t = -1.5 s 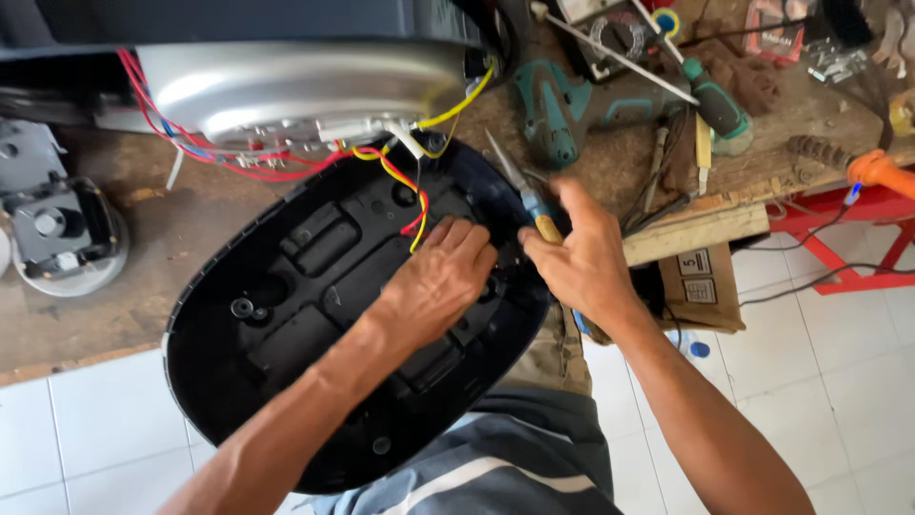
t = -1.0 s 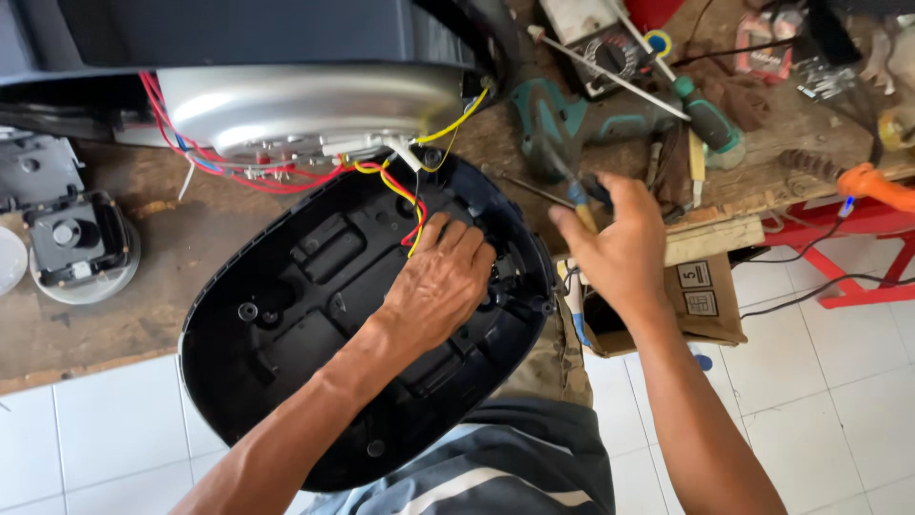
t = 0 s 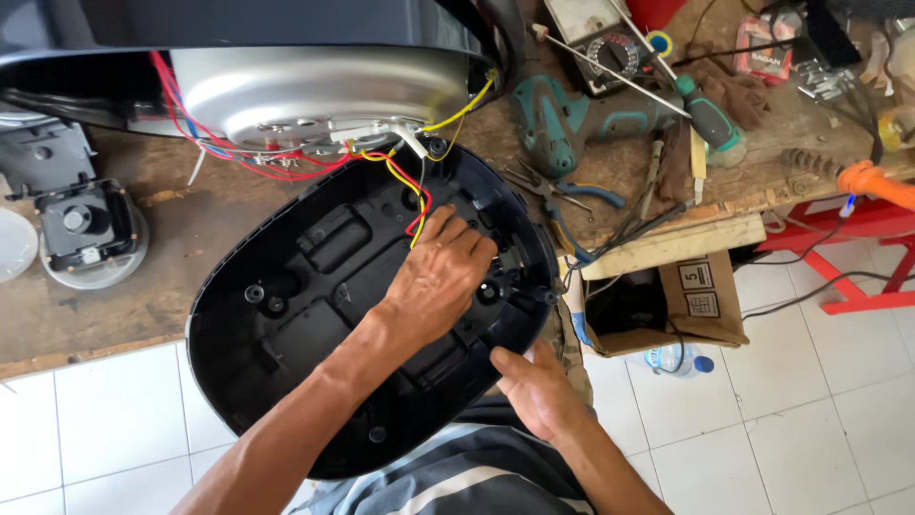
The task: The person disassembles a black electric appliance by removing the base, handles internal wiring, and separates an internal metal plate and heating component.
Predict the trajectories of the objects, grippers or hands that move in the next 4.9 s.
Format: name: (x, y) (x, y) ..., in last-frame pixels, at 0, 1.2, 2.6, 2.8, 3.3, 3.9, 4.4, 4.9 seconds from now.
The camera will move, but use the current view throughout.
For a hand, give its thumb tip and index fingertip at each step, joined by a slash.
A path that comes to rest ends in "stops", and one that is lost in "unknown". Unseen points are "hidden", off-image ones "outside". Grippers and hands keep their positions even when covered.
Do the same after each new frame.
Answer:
left hand: (465, 272)/(480, 269) (488, 258)/(493, 250) (495, 255)/(489, 259) (495, 252)/(490, 258) (496, 258)/(495, 259) (505, 274)/(491, 264) (505, 246)/(493, 252) (505, 245)/(491, 252)
right hand: (497, 360)/(485, 318) (534, 283)/(525, 262) (512, 241)/(533, 197) (506, 239)/(537, 220) (501, 234)/(523, 217) (508, 271)/(518, 238) (507, 271)/(523, 256) (510, 277)/(527, 266)

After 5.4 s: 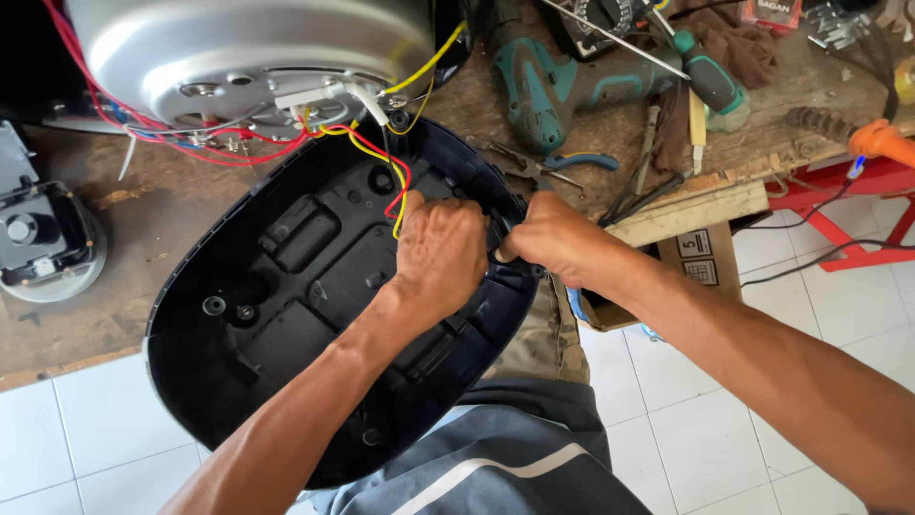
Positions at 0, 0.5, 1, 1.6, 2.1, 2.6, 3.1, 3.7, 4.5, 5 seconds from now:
black oval base cover: (340, 303) (347, 302) (340, 303) (336, 302) (334, 304) (331, 302) (330, 302) (355, 301) (369, 333) (446, 331)
black power socket with red and yellow wires: hidden hidden hidden hidden hidden hidden hidden (317, 229) (387, 277) (387, 277)
left hand: (488, 230)/(475, 241) (491, 226)/(476, 243) (482, 228)/(474, 244) (485, 235)/(473, 245) (482, 237)/(473, 247) (485, 236)/(473, 246) (485, 234)/(470, 246) (416, 242)/(409, 257) (290, 280)/(263, 212) (277, 342)/(295, 305)
right hand: (498, 261)/(517, 249) (500, 260)/(515, 244) (500, 267)/(521, 246) (492, 270)/(506, 247) (478, 269)/(496, 231) (489, 271)/(500, 247) (486, 267)/(496, 240) (494, 244)/(493, 224) (524, 233)/(531, 282) (557, 292)/(559, 308)

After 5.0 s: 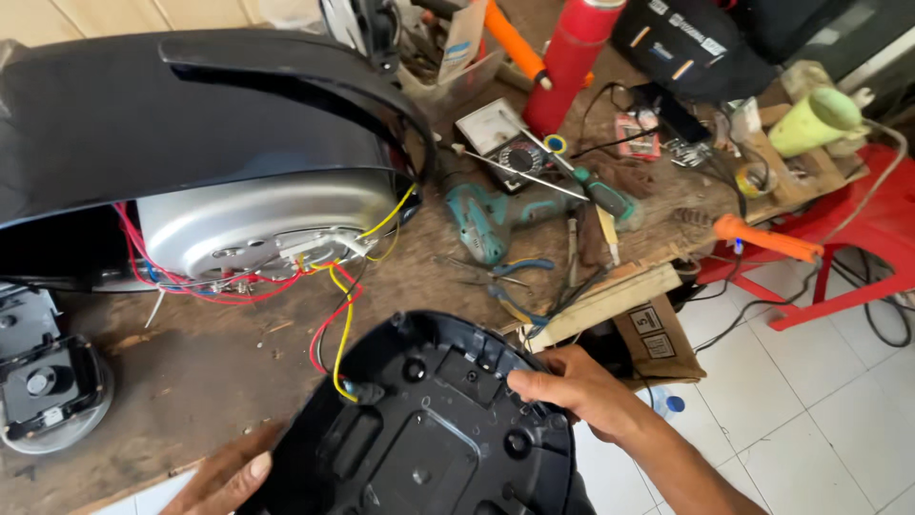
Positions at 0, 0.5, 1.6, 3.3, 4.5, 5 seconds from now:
black oval base cover: (426, 436) (437, 450) outside outside stops
left hand: (266, 472)/(282, 433) outside/(295, 490) outside outside outside outside
right hand: (514, 383)/(522, 398) (587, 399)/(539, 356) (450, 385)/(443, 394) (476, 291)/(480, 287) (446, 286)/(447, 289) (455, 277)/(459, 277)

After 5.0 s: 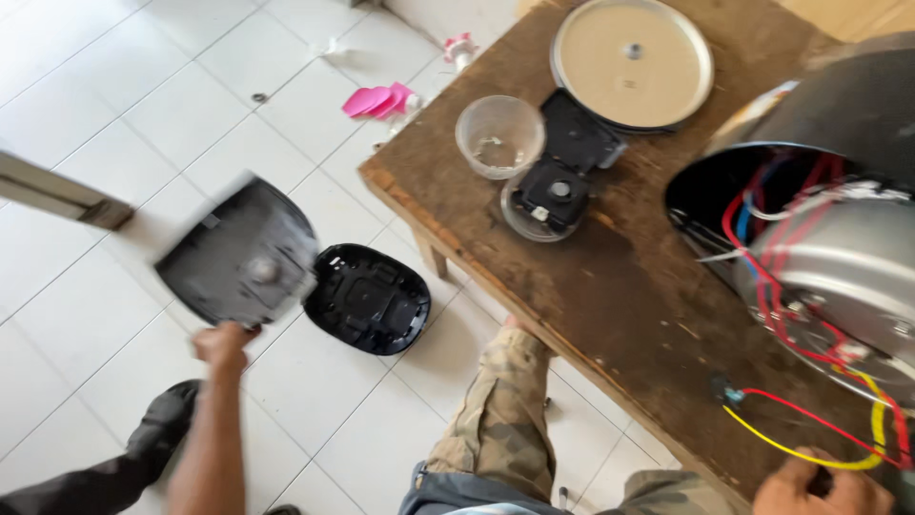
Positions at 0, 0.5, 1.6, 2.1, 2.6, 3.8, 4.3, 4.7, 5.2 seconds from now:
dark plastic lid cover panel: (240, 257) (336, 310) (344, 300) stops
round metal inner lid plate: (632, 63) (632, 63) (632, 63) (631, 65) outside (364, 321) stops
black hinged steam vent assembly: (565, 169) (565, 169) (565, 169) (565, 169) (565, 169) (565, 169) (565, 169) (563, 156) (572, 129)
left hand: (248, 321)/(233, 327) (324, 363)/(318, 366) (509, 38)/(508, 20) (551, 63)/(535, 48) outside (337, 332)/(315, 334) (570, 250)/(551, 194) (599, 205)/(579, 159) (622, 153)/(598, 98)
right hand: (818, 460)/(822, 465) (816, 456)/(822, 461) (801, 462)/(815, 466) (785, 469)/(792, 464) (806, 465)/(809, 465) (799, 459)/(806, 459) (799, 453)/(807, 463) stops

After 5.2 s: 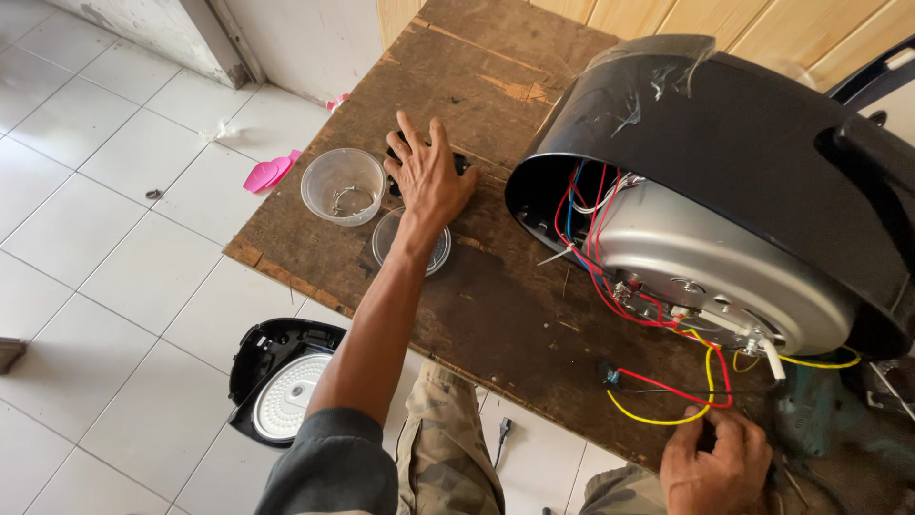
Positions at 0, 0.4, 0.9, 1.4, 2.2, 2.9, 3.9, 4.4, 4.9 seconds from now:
black hinged steam vent assembly: (426, 167) (425, 164) (373, 346) (299, 416) (293, 388) stops
clear round plastic lid: (410, 242) (410, 242) (410, 242) (410, 242) (410, 242) (413, 238) (363, 167) (399, 191) (463, 308)
clear plastic cup of screws: (343, 187) (343, 187) (343, 187) (343, 187) (343, 187) (343, 187) (348, 177) (382, 199) (445, 311)
left hand: (477, 179)/(441, 135) (478, 177)/(443, 148) (420, 378)/(401, 314) (338, 419)/(314, 407) (333, 410)/(316, 383) (454, 265)/(423, 214) (389, 189)/(360, 151) (392, 195)/(366, 151) (373, 261)/(381, 190)
right hand: (704, 412)/(710, 419) (706, 417)/(709, 420) (707, 413)/(713, 421) (710, 420)/(716, 414) (715, 421)/(722, 415) (699, 417)/(703, 416) (693, 420)/(696, 421) (697, 426)/(698, 426) (682, 480)/(669, 465)

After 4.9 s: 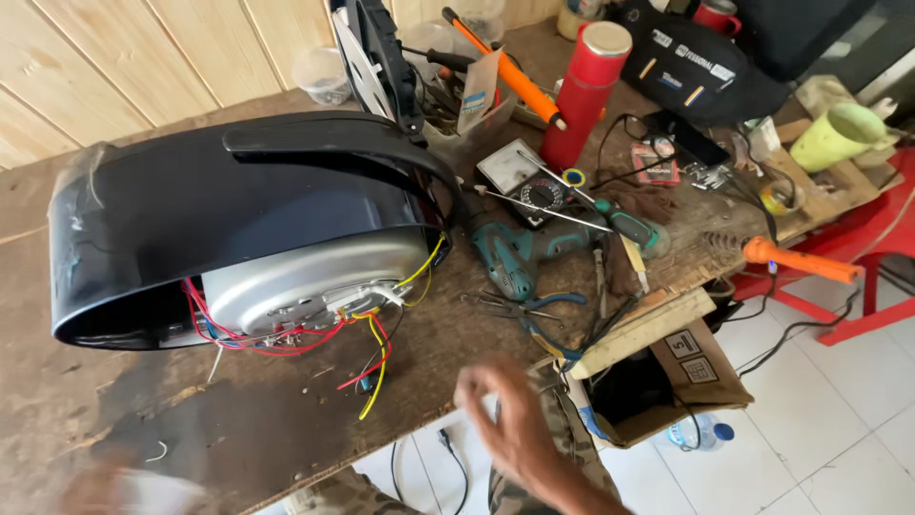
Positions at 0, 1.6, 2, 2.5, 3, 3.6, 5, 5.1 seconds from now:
black rice cooker body with metal pot: (265, 229) hidden (292, 264) (321, 254) (307, 226) (283, 179) (318, 207) (321, 201)
clear round plastic lid: (150, 489) hidden (597, 97) (597, 97) (597, 97) (597, 97) hidden hidden
clear plastic cup of screws: (150, 501) hidden (597, 103) (597, 103) (597, 103) (597, 103) hidden hidden
red thermos flask: (583, 97) (593, 77) outside outside outside outside hidden hidden
right hand: (462, 403)/(456, 397) (559, 110)/(608, 76) outside outside outside (481, 147)/(480, 124) (437, 168)/(421, 136) (450, 154)/(450, 144)

